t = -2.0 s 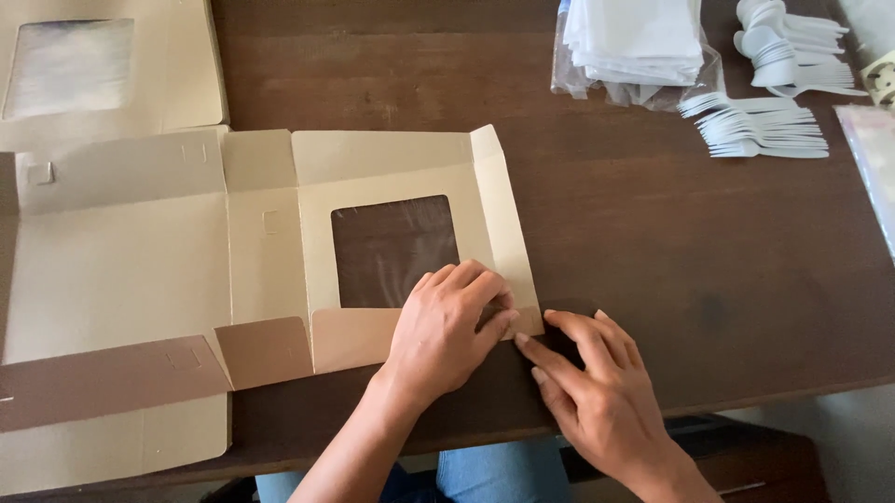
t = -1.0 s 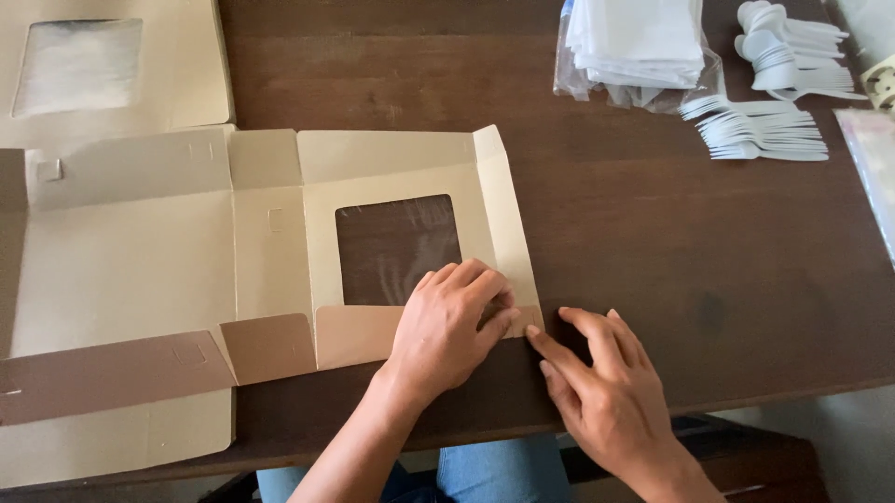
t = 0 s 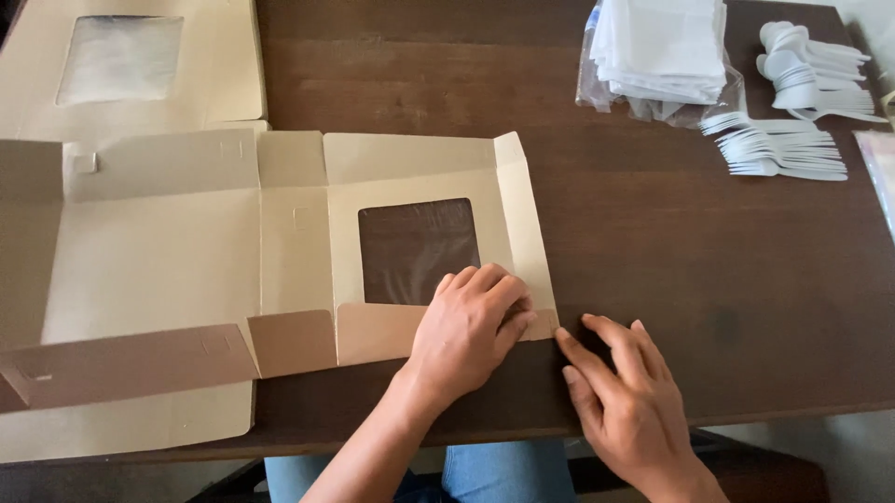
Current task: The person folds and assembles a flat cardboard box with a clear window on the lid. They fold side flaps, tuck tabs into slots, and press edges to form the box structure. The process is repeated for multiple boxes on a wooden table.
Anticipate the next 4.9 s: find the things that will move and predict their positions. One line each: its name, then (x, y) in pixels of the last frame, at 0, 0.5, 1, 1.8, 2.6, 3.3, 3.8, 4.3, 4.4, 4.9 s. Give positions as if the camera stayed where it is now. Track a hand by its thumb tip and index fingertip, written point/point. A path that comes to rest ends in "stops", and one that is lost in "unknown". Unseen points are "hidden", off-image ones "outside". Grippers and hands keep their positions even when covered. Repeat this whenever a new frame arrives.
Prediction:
partly folded cardboard window box: (263, 251) (267, 267) (271, 277) (351, 267) (491, 288) (522, 301) (565, 319) (546, 319) (545, 321) (538, 326)
left hand: (526, 312)/(517, 309) (500, 322)/(524, 278) (265, 193)/(232, 152) (250, 221)/(232, 216) (400, 346)/(409, 341) (433, 474)/(454, 432) (334, 381)/(329, 360) (328, 376)/(323, 363) (328, 367)/(322, 366) (336, 349)/(337, 338)
right hand: (574, 369)/(565, 333) (524, 387)/(518, 340) (556, 386)/(547, 349) (594, 361)/(605, 307) (776, 382)/(776, 377) unknown

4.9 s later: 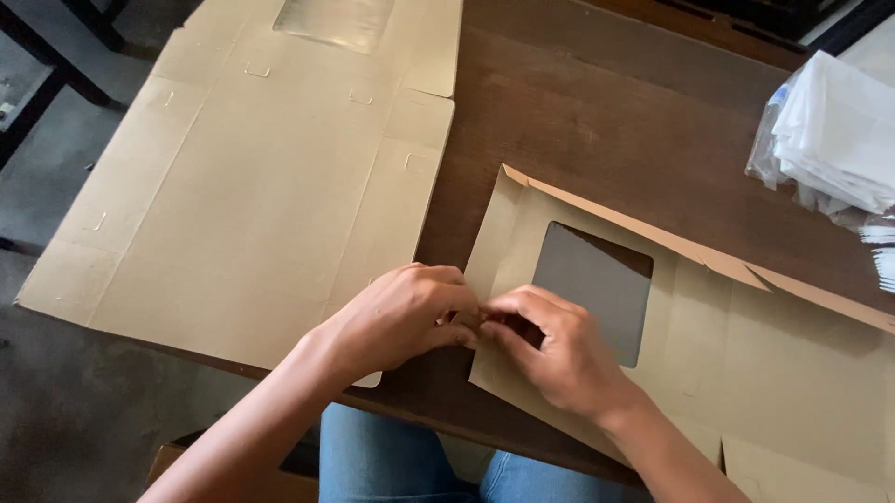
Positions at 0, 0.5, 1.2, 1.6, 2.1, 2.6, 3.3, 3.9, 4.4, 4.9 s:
partly folded cardboard window box: (716, 384) (715, 383) (719, 378) (719, 376) (723, 378) (721, 377) (724, 381) (723, 396) (741, 393) (736, 390)
left hand: (473, 338)/(472, 328) (461, 329)/(459, 319) (478, 344)/(456, 321) (469, 345)/(457, 322) (462, 338)/(459, 323) (479, 346)/(457, 321) (461, 339)/(454, 321) (470, 339)/(458, 318) (460, 324)/(488, 321) (494, 413)/(510, 365)
right hand: (487, 329)/(482, 318) (484, 323)/(479, 318) (496, 320)/(490, 318) (499, 315)/(490, 315) (505, 313)/(489, 308) (502, 310)/(494, 311) (507, 307)/(497, 308) (530, 312)/(515, 302) (655, 501)/(667, 405) (627, 477)/(644, 407)

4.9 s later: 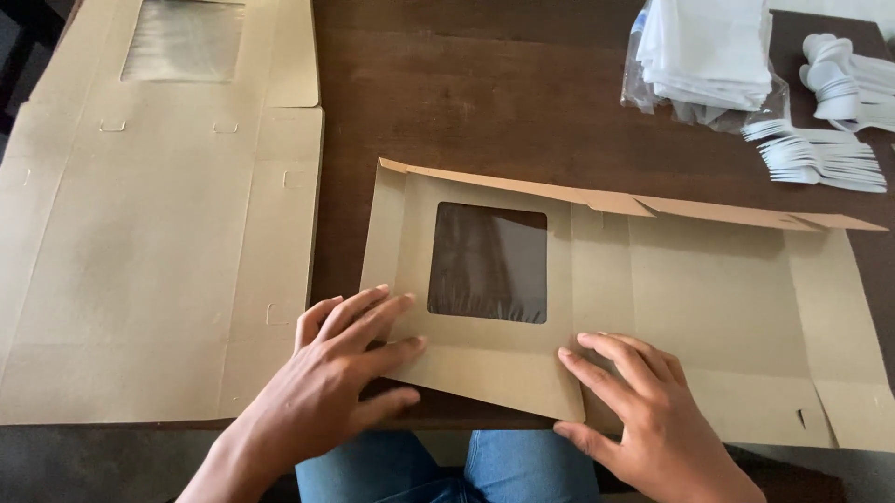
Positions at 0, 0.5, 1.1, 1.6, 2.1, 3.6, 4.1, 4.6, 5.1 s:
left hand: (415, 401)/(423, 351) (417, 333)/(406, 334) (422, 319)/(401, 311) (420, 317)/(435, 312) (421, 317)/(438, 311) (416, 313)/(437, 311) (418, 311)/(438, 311) (415, 340)/(451, 320) (532, 412)/(572, 358)
right hand: (561, 426)/(563, 356) (579, 363)/(574, 350) (569, 355)/(590, 353) (565, 364)/(557, 346) (543, 373)/(509, 354) (505, 366)/(471, 348) (589, 381)/(548, 354) (607, 368)/(573, 356) (618, 347)/(575, 324)

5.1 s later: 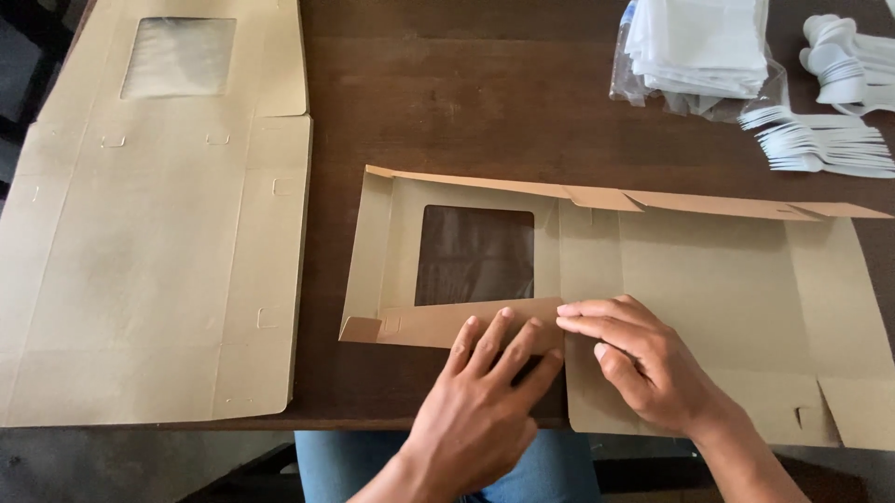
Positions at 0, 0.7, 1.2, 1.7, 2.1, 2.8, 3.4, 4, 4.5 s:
partly folded cardboard window box: (622, 300) (621, 302) (621, 304) (617, 303) (610, 302) (604, 305) (615, 308) (602, 308) (505, 282)
left hand: (518, 411)/(556, 355) (483, 412)/(515, 347) (396, 413)/(414, 339) (359, 397)/(385, 335) (354, 362)/(383, 318) (348, 356)/(384, 318) (360, 361)/(382, 321) (345, 321)/(350, 295) (229, 334)/(219, 297)
right hand: (601, 344)/(560, 321) (593, 345)/(552, 321) (597, 343)/(553, 321) (585, 349)/(553, 321) (535, 371)/(506, 336) (408, 376)/(377, 335) (565, 384)/(529, 352) (544, 392)/(535, 357) (464, 372)/(453, 337)

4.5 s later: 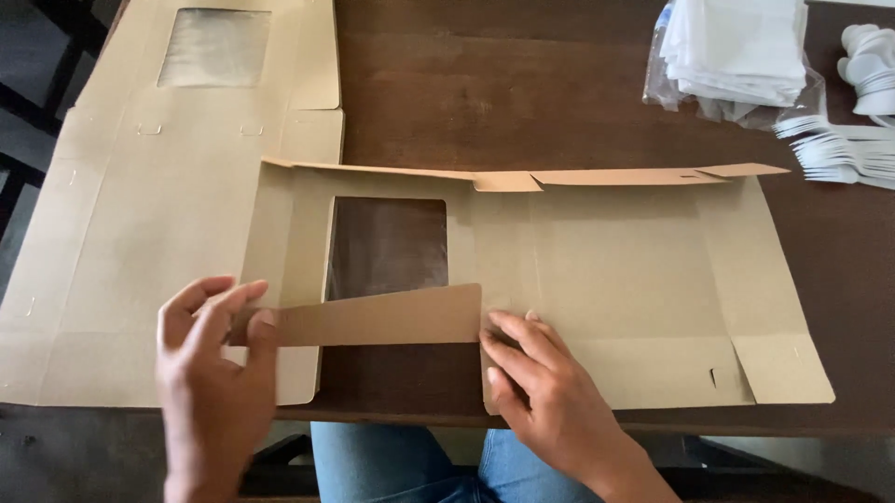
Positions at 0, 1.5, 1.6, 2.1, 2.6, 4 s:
left hand: (264, 322)/(256, 285) (493, 335)/(481, 326) (492, 331)/(477, 328) (491, 327)/(480, 278) (473, 314)/(485, 308) (481, 315)/(484, 305)
right hand: (493, 370)/(482, 336) (545, 333)/(553, 332) (543, 330)/(552, 330) (537, 326)/(551, 322) (540, 334)/(533, 320) (571, 365)/(537, 342)

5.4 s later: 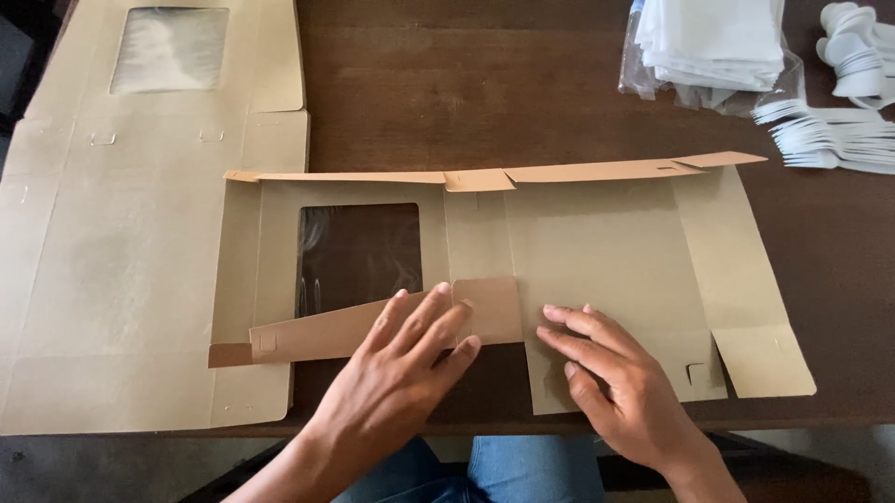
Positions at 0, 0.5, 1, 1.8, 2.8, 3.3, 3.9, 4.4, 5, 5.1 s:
partly folded cardboard window box: (512, 274) (511, 274) (510, 274) (511, 273) (512, 273) (513, 276) (506, 275) (501, 272) (411, 268) (407, 270)
left hand: (437, 364)/(469, 341) (419, 340)/(459, 323) (433, 339)/(461, 313) (431, 363)/(469, 331) (446, 377)/(484, 342) (424, 376)/(450, 346) (362, 363)/(335, 295) (273, 346)/(268, 338) (262, 361)/(200, 324) (371, 415)/(342, 361)
right hand: (574, 362)/(539, 329) (537, 376)/(511, 335) (479, 379)/(453, 347) (559, 371)/(527, 335) (581, 364)/(550, 321) (666, 373)/(652, 336) (691, 411)/(707, 338) (680, 410)/(696, 338) (585, 394)/(601, 321) (589, 394)/(602, 321)

